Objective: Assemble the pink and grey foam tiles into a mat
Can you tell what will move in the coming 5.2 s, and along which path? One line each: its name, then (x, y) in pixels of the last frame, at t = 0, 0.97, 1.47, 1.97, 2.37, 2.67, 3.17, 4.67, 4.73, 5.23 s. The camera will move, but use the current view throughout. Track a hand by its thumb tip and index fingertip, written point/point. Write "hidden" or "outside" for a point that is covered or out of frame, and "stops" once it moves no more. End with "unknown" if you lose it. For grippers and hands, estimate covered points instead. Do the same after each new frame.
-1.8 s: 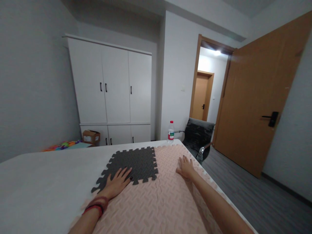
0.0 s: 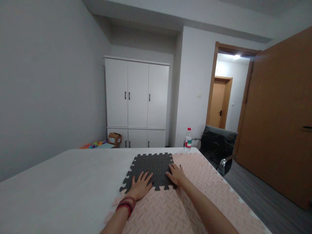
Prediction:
pink foam tile: (219, 211) (219, 211) (219, 211) (219, 211) (219, 211) (219, 211) (219, 211) (219, 211) (219, 211) (226, 219)
right hand: (167, 172)/(170, 165) (173, 161)/(171, 155) (172, 160)/(171, 156) (174, 180)/(174, 172) (174, 181)/(176, 172) (175, 183)/(176, 174) (177, 189)/(179, 177) unknown

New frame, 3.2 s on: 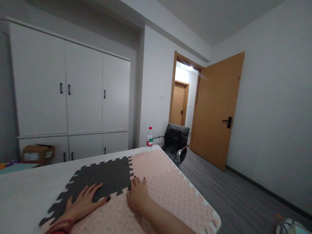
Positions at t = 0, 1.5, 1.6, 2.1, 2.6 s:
left hand: (105, 196)/(101, 184) (100, 194)/(102, 184) (100, 194)/(101, 184) (98, 195)/(101, 185) (122, 192)/(123, 181)

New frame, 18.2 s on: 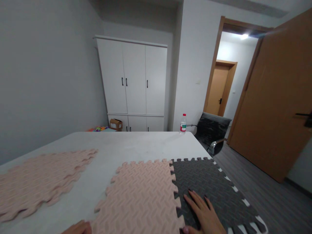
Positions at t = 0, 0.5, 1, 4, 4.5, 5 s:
pink foam tile: (45, 176) (45, 176) (45, 176) (166, 124) (188, 144) (186, 145)
right hand: (186, 231)/(184, 197) (180, 172)/(178, 162) (172, 168)/(170, 160) (208, 137)/(203, 138) (206, 150)/(207, 146) (205, 153)/(204, 150)

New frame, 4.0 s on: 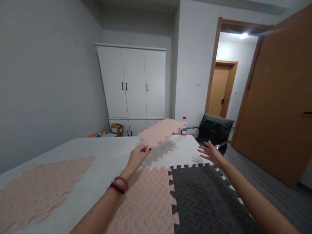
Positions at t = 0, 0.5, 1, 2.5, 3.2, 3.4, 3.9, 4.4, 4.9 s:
pink foam tile: (41, 190) (41, 190) (41, 190) (41, 190) (19, 199) (11, 202) (98, 147) (146, 154) (144, 154)
pink foam tile: (161, 131) (188, 151) (185, 151) stops
left hand: (149, 149)/(148, 150) (174, 163)/(171, 161) (175, 164)/(172, 159) (183, 172)/(183, 162) unknown
right hand: (209, 142)/(204, 143) (208, 155)/(209, 151) (206, 159)/(206, 155) (196, 163)/(207, 157) (196, 165)/(207, 158) (196, 164)/(207, 158) (184, 154)/(187, 151) (168, 155)/(169, 149) (162, 162)/(162, 162)

